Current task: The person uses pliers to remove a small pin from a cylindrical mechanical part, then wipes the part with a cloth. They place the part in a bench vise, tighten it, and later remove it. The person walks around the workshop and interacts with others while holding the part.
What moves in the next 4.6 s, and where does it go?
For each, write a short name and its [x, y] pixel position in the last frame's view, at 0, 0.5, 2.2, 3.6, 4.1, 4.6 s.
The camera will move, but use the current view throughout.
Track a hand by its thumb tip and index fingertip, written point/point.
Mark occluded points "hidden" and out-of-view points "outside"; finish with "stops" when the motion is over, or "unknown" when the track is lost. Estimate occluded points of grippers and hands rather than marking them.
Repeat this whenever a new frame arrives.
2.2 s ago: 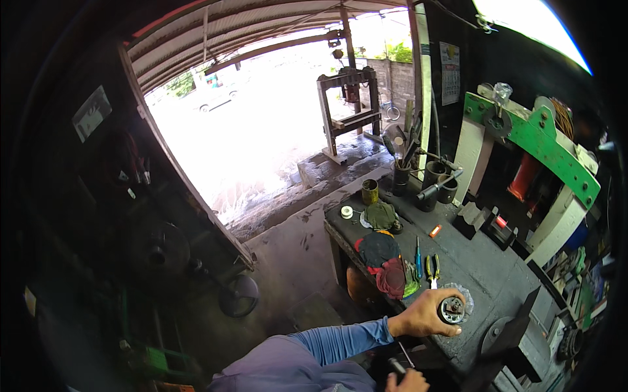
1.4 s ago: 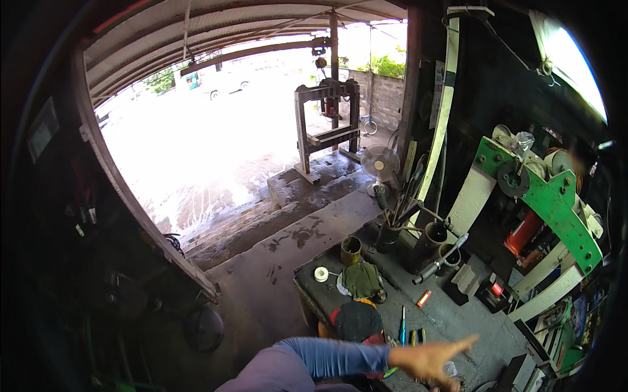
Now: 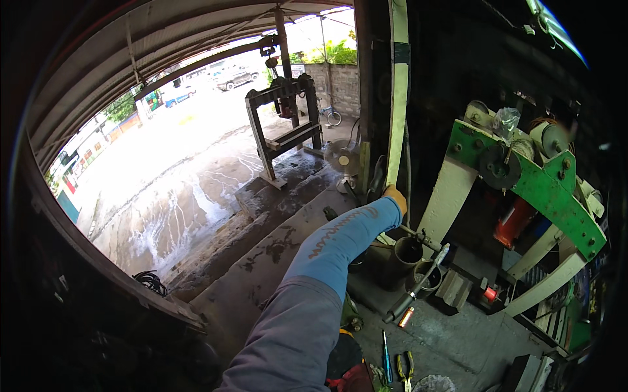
left hand: [394, 213]/[393, 210] [437, 225]/[435, 210] outside outside outside outside

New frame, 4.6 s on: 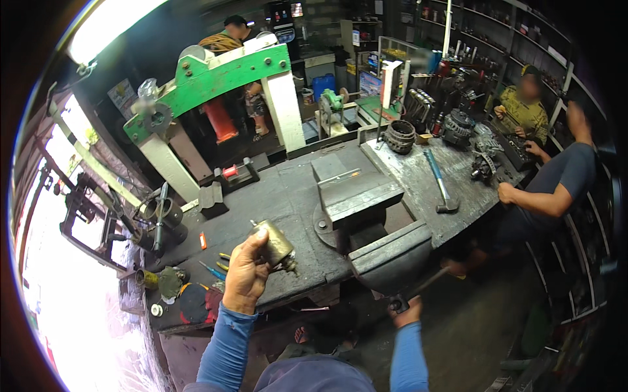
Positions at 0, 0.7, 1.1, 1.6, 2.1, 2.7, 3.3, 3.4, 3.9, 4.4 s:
cylindrical metal starter solenoid: [274, 244] [366, 213] [379, 218] [375, 218] [373, 216] [260, 294] outside outside outside outside
steel bench vise handle: [422, 286] [424, 287] [394, 312] [399, 309] [400, 307] [391, 311] hidden hidden hidden hidden
left hand: [260, 231]/[271, 228] [376, 234]/[365, 198] [388, 235]/[375, 205] [383, 235]/[373, 205] [378, 233]/[363, 201] [238, 300]/[249, 286] outside outside outside outside
right hand: [405, 284]/[397, 286] [434, 290]/[425, 288] [419, 294]/[407, 296] [402, 305]/[392, 305] [392, 314]/[384, 316] [387, 347]/[387, 350] [367, 350]/[370, 352] [349, 364]/[352, 362] outside/[275, 391] outside

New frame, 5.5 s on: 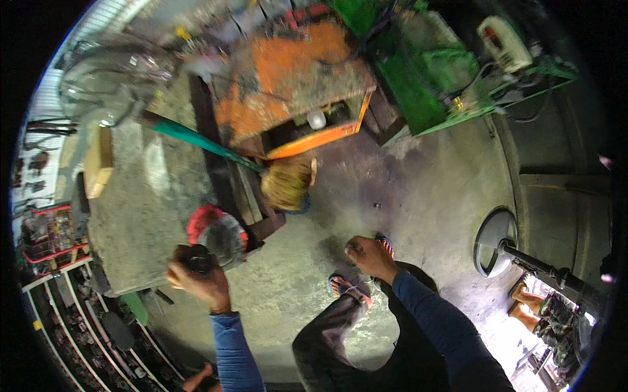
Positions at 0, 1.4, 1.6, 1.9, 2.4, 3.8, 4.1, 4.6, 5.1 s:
cylindrical metal starter solenoid: [197, 261] [167, 258] [166, 259] [165, 270] hidden hidden hidden [515, 384] [530, 373]
left hand: [204, 253]/[182, 251] [178, 246]/[155, 250] [174, 245]/[154, 247] [177, 252]/[153, 256] [180, 259]/[163, 271] [419, 330]/[397, 344] [504, 382]/outside [530, 376]/[517, 383] [529, 378]/[528, 374]
right hand: [347, 249]/[351, 245] [383, 188]/[382, 184] [380, 199]/[379, 197] [367, 207]/[366, 206] [335, 187]/[334, 185] outside outside outside [409, 387]/[403, 382]

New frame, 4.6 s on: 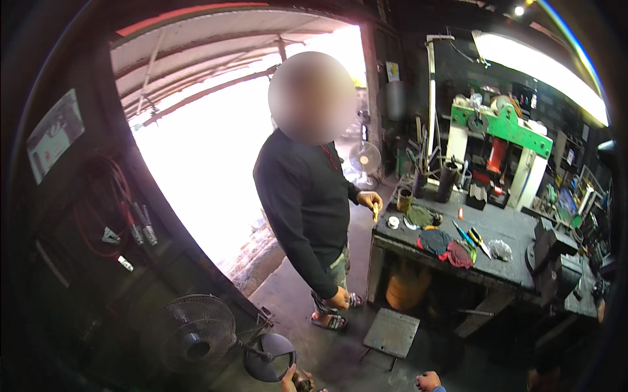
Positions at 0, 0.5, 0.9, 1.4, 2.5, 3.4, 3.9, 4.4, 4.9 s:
cylindrical metal starter solenoid: [303, 381] [296, 350] [297, 309] [291, 269] [300, 229] [336, 182] [374, 171] [405, 163] [432, 156]
left hand: [292, 364]/[305, 373] [302, 338]/[302, 340] [308, 305]/[305, 307] [299, 266]/[296, 267] [308, 228]/[298, 235] [340, 184]/[335, 187] [359, 179]/[357, 180] [404, 163]/[401, 163] [433, 157]/[429, 158]
right hand: [416, 377]/[418, 380] outside [389, 351]/[390, 355] [367, 301]/[367, 306] [364, 191]/[365, 195] [379, 168]/[382, 172] [420, 162]/[422, 166] [430, 194]/[432, 197] [457, 185]/[455, 187]

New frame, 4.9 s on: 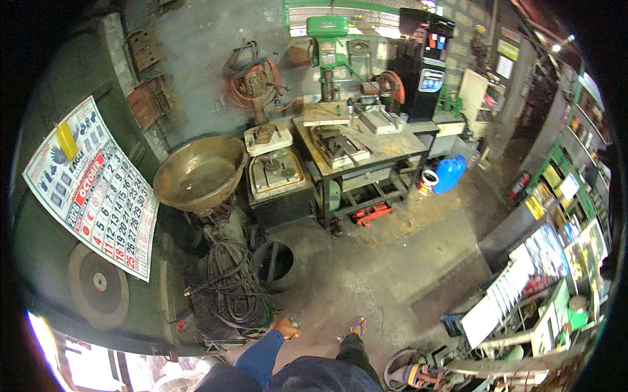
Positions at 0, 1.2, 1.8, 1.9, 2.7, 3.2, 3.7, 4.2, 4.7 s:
cylindrical metal starter solenoid: [293, 325] [329, 201] [387, 227] [387, 233] [413, 292] [438, 265] [472, 231] [465, 259] [447, 349]
left hand: [299, 335]/[291, 335] [337, 205]/[334, 207] [387, 221]/[388, 224] [387, 227]/[387, 230] [406, 286]/[411, 283] [436, 271]/[433, 269] [482, 247]/[471, 241] [466, 277]/[464, 269] [440, 345]/[437, 348]
right hand: [394, 387]/[389, 388] [437, 257]/[435, 259] [436, 205]/[436, 207] [432, 205]/[432, 206] [399, 211]/[402, 211] [397, 211]/[398, 211] [405, 194]/[405, 196] [403, 213]/[404, 211] [358, 265]/[360, 260]

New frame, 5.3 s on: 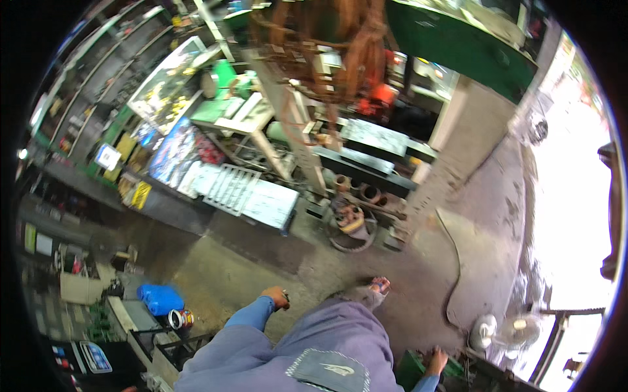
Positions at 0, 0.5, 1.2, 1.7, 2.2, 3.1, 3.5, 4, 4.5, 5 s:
cylindrical metal starter solenoid: [285, 298] [364, 236] [437, 254] [480, 199] [482, 201] hidden hidden hidden hidden hidden
left hand: [288, 307]/[279, 303] [369, 249]/[358, 237] [444, 261]/[434, 264] [486, 207]/[479, 209] [491, 206]/[485, 209] [496, 138]/[497, 143] [490, 94]/[490, 98] [500, 79]/[498, 83] [492, 77]/[489, 81] [486, 95]/[484, 101]
right hand: [432, 347]/[432, 349] [445, 324]/[447, 327] [528, 251]/[524, 253] [533, 241]/[530, 246] [541, 190]/[540, 191] [530, 159]/[530, 160] [524, 144]/[522, 143] [519, 134]/[518, 136] [521, 129]/[520, 130] [518, 118]/[518, 119]

